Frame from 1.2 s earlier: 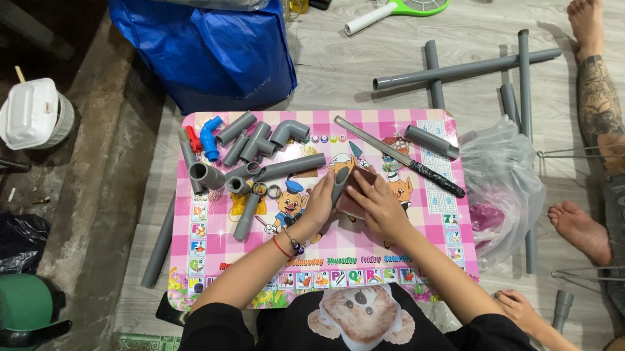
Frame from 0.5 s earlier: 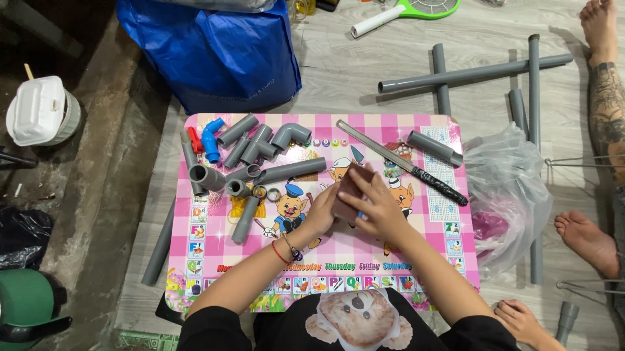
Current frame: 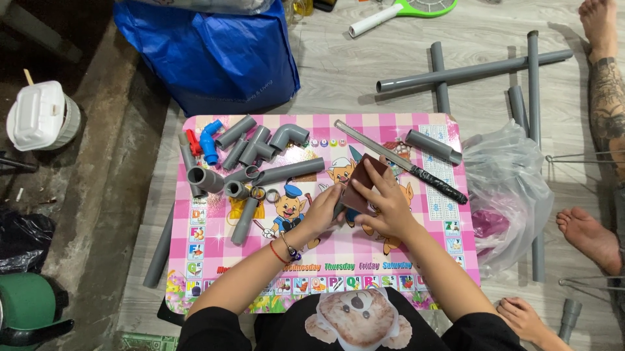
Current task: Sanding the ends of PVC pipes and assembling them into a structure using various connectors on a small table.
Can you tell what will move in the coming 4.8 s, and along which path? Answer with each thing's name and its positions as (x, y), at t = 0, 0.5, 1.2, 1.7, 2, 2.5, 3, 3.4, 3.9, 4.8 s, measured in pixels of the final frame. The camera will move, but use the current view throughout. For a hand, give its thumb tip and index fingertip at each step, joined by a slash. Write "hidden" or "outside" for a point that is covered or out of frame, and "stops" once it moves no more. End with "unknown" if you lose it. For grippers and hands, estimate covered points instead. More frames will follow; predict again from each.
brown sanding block: (363, 183) (357, 192) (356, 193) (354, 196) (445, 207) (412, 228) (451, 26) (442, 43) (393, 117) (348, 195)
short gray angle-cut PVC pipe: (338, 208) (335, 212) (336, 206) (336, 206) (343, 199) (344, 197) (345, 198) (345, 197) (345, 196) (331, 207)
right hand: (349, 219)/(347, 185) (344, 227)/(343, 191) (346, 223)/(344, 189) (352, 206)/(342, 184) (436, 213)/(421, 204) (412, 219)/(421, 235) (461, 18)/(454, 34) (449, 40)/(447, 58) (402, 122)/(391, 127) (356, 198)/(333, 198)

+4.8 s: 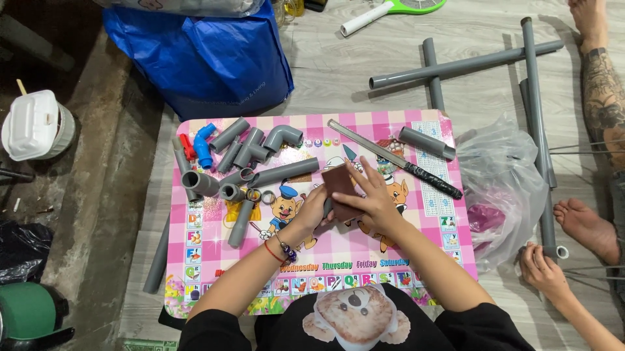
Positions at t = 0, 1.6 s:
brown sanding block: (343, 192) (360, 181)
left hand: (327, 186)/(340, 194) outside/(8, 96)
right hand: (351, 195)/(328, 196) (369, 184)/(347, 183)

